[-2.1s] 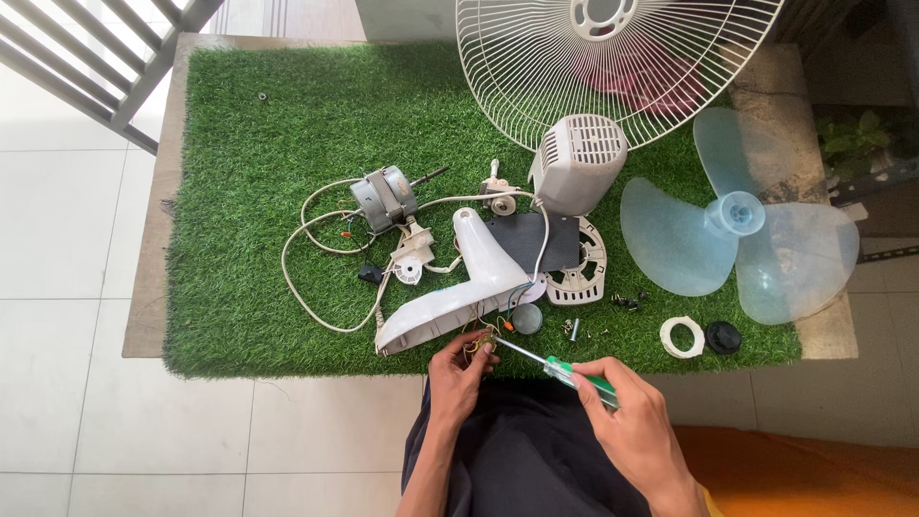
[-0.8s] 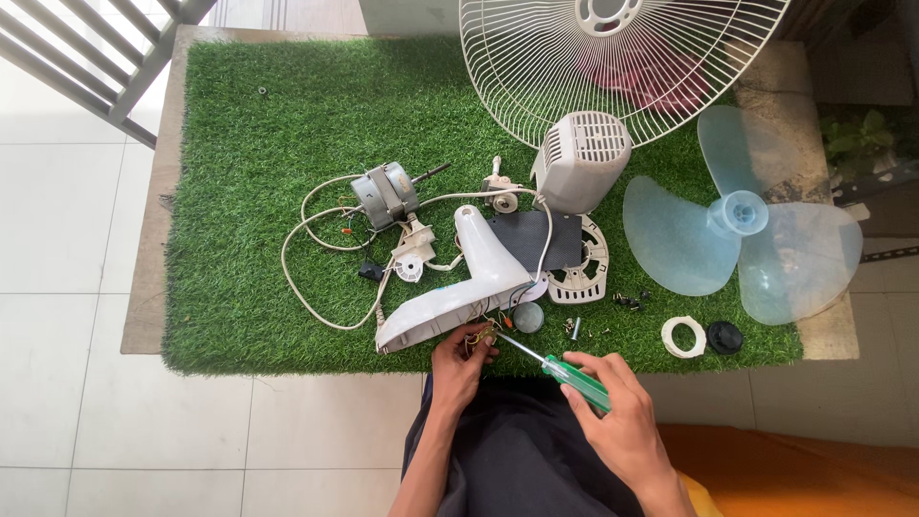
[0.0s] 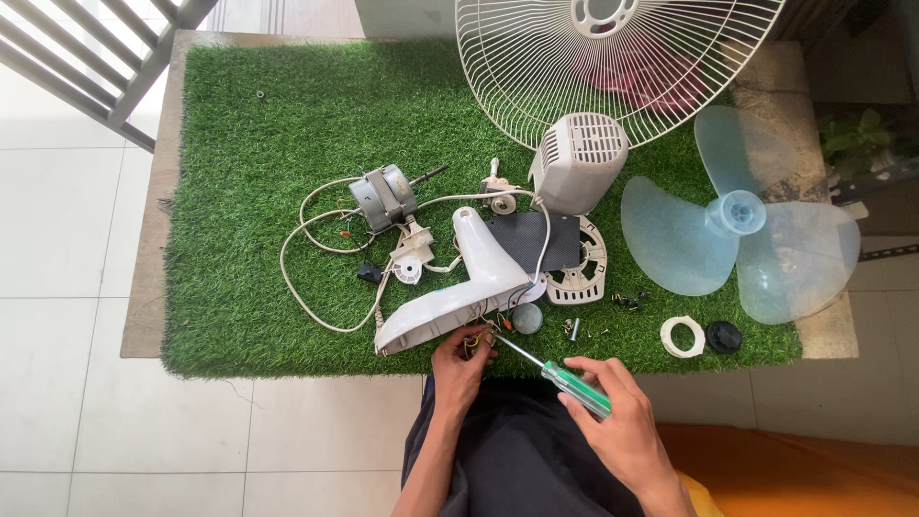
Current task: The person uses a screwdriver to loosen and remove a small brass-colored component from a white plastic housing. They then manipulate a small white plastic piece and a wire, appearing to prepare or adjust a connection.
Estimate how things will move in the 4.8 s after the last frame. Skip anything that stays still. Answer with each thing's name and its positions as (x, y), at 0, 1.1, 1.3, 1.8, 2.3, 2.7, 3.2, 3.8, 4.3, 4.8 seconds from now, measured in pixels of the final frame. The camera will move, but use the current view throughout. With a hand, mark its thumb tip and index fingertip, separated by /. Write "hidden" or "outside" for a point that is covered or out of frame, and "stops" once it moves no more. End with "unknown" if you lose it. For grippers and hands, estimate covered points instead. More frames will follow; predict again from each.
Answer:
green-handled screwdriver: (554, 373) (555, 369) (556, 369) (557, 370) (554, 373) (557, 374) (557, 373) (543, 387) (540, 400) (548, 392)
right hand: (565, 398)/(569, 364) (574, 379)/(580, 368) (571, 388)/(584, 369) (581, 377)/(581, 373) (571, 393)/(575, 372) (573, 393)/(576, 372) (574, 399)/(579, 372) (547, 407)/(545, 362) (518, 374)/(506, 343) (515, 375)/(509, 370)

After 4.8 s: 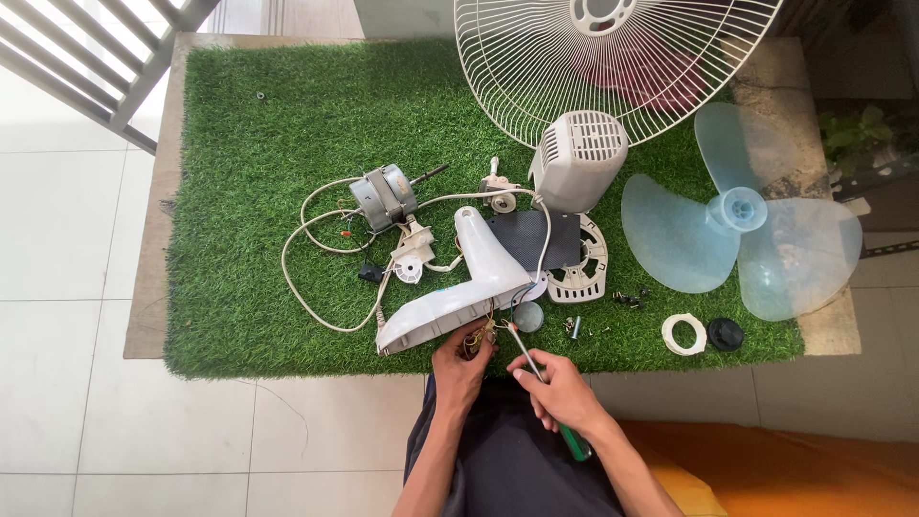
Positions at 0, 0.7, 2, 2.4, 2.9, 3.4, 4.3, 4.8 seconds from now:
green-handled screwdriver: (550, 392) (515, 344) (515, 345) (514, 347) (533, 352) (566, 360) (539, 365) (525, 344)
white plastic fan base housing: (462, 290) (462, 290) (462, 290) (462, 290) (463, 291) (450, 267) stops
small brass-colored switch plate: (485, 333) (485, 334) (487, 334) (487, 334) (480, 326) (464, 298) (466, 313) (466, 314)
left hand: (489, 337)/(485, 323) (486, 339)/(485, 322) (486, 338)/(486, 321) (485, 339)/(485, 321) (478, 331)/(480, 312) (462, 297)/(465, 283) (460, 314)/(464, 298) (461, 314)/(465, 299)
right hand: (517, 375)/(511, 371) (497, 339)/(500, 332) (497, 339)/(501, 329) (496, 340)/(500, 330) (509, 342)/(512, 334) (537, 349)/(539, 345) (509, 360)/(511, 358) (503, 338)/(508, 334)

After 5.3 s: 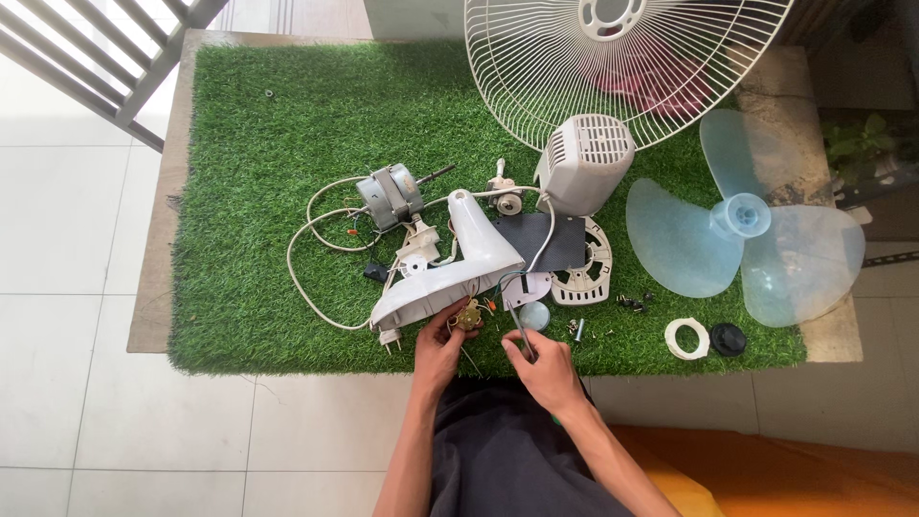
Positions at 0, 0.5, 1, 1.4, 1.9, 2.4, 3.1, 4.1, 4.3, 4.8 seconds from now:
green-handled screwdriver: (528, 350) (514, 396) (513, 392) (513, 391) (519, 383) (519, 384) (523, 378) (516, 390) (522, 384) (513, 392)
right hand: (506, 343)/(506, 337) (495, 375)/(481, 353) (496, 369)/(480, 349) (494, 370)/(480, 351) (499, 355)/(473, 348) (496, 360)/(481, 350) (515, 355)/(499, 339) (513, 375)/(494, 352) (516, 368)/(494, 349) (502, 397)/(497, 356)

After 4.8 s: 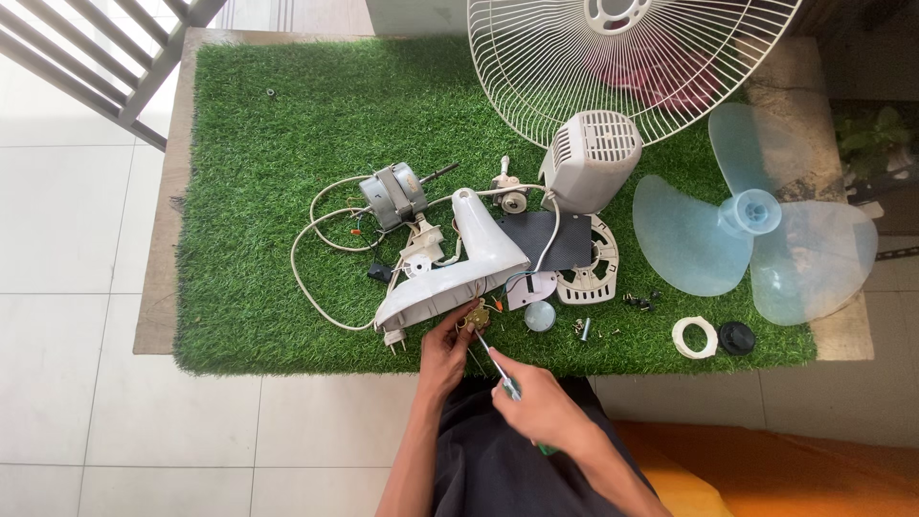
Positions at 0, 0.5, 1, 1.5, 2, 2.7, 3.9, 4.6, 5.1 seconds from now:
green-handled screwdriver: (514, 392) (518, 390) (515, 391) (513, 389) (521, 387) (519, 388) (524, 380) stops
right hand: (504, 397)/(498, 356) (511, 399)/(499, 360) (517, 389)/(520, 353) (508, 402)/(509, 376) (535, 390)/(516, 372) (531, 393)/(516, 376) (526, 399)/(528, 368) (536, 390)/(537, 385) (536, 385)/(533, 373)

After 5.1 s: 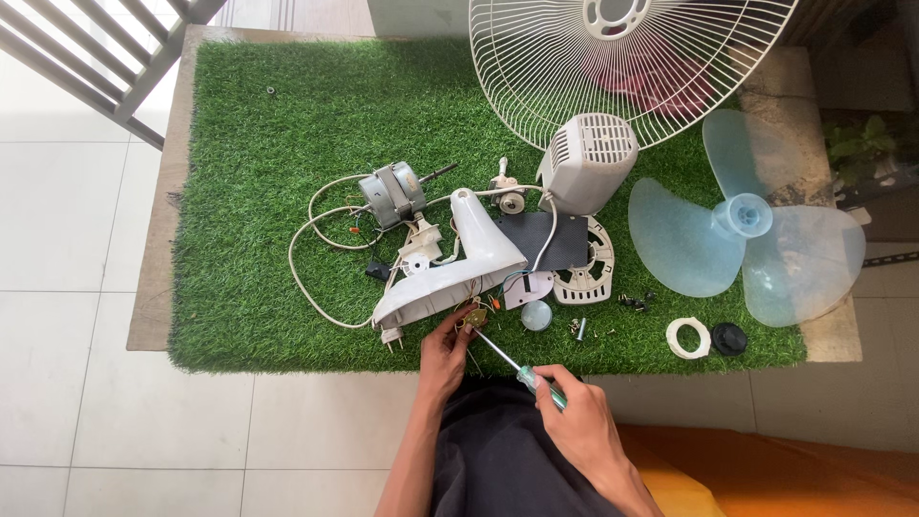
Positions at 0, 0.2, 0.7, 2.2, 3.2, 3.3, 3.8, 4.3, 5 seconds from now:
green-handled screwdriver: (527, 375) (529, 372) (528, 373) (530, 370) (527, 374) (528, 374) (531, 384) (509, 329) (499, 325)
right hand: (536, 384)/(533, 372) (534, 389)/(536, 368) (536, 384)/(541, 366) (540, 386)/(540, 361) (536, 399)/(533, 362) (532, 393)/(534, 369) (533, 402)/(531, 381) (485, 332)/(489, 337) (480, 326)/(486, 332)

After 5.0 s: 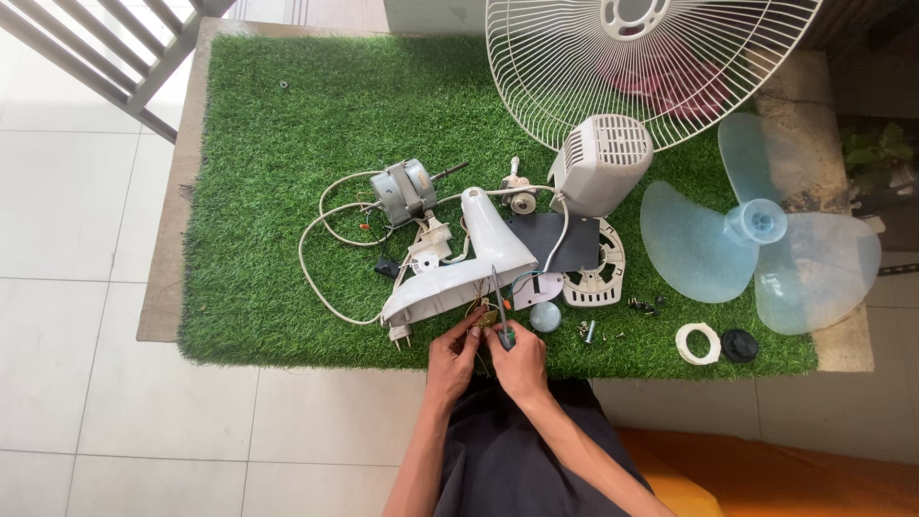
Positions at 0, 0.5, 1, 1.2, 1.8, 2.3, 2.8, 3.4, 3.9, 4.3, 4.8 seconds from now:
green-handled screwdriver: (505, 327) (504, 328) (506, 327) (512, 328) (534, 324) (511, 328) (492, 327) (501, 326) (498, 330) (505, 318) (520, 298)
small brass-colored switch plate: (487, 317) (486, 316) (487, 317) (485, 318) (485, 318) (485, 319) (481, 324) (485, 326) (482, 327) (488, 312) (499, 300)
small white plastic switch body with wires: hidden hidden hidden hidden hidden hidden hidden hidden (468, 332) (470, 335) (493, 353)
left hand: (478, 328)/(482, 308) (478, 326)/(481, 309) (478, 326)/(482, 308) (476, 325)/(482, 308) (474, 324)/(481, 307) (474, 326)/(481, 309) (465, 330)/(476, 311) (479, 337)/(476, 309) (482, 337)/(473, 311) (486, 334)/(482, 319) (485, 357)/(489, 344)
right hand: (486, 328)/(492, 335) (485, 334)/(493, 333) (489, 335)/(493, 330) (494, 336)/(498, 330) (518, 329)/(526, 322) (495, 337)/(503, 310) (489, 338)/(489, 306) (489, 342)/(496, 308) (481, 342)/(487, 307) (485, 331)/(497, 296) (496, 318)/(509, 282)

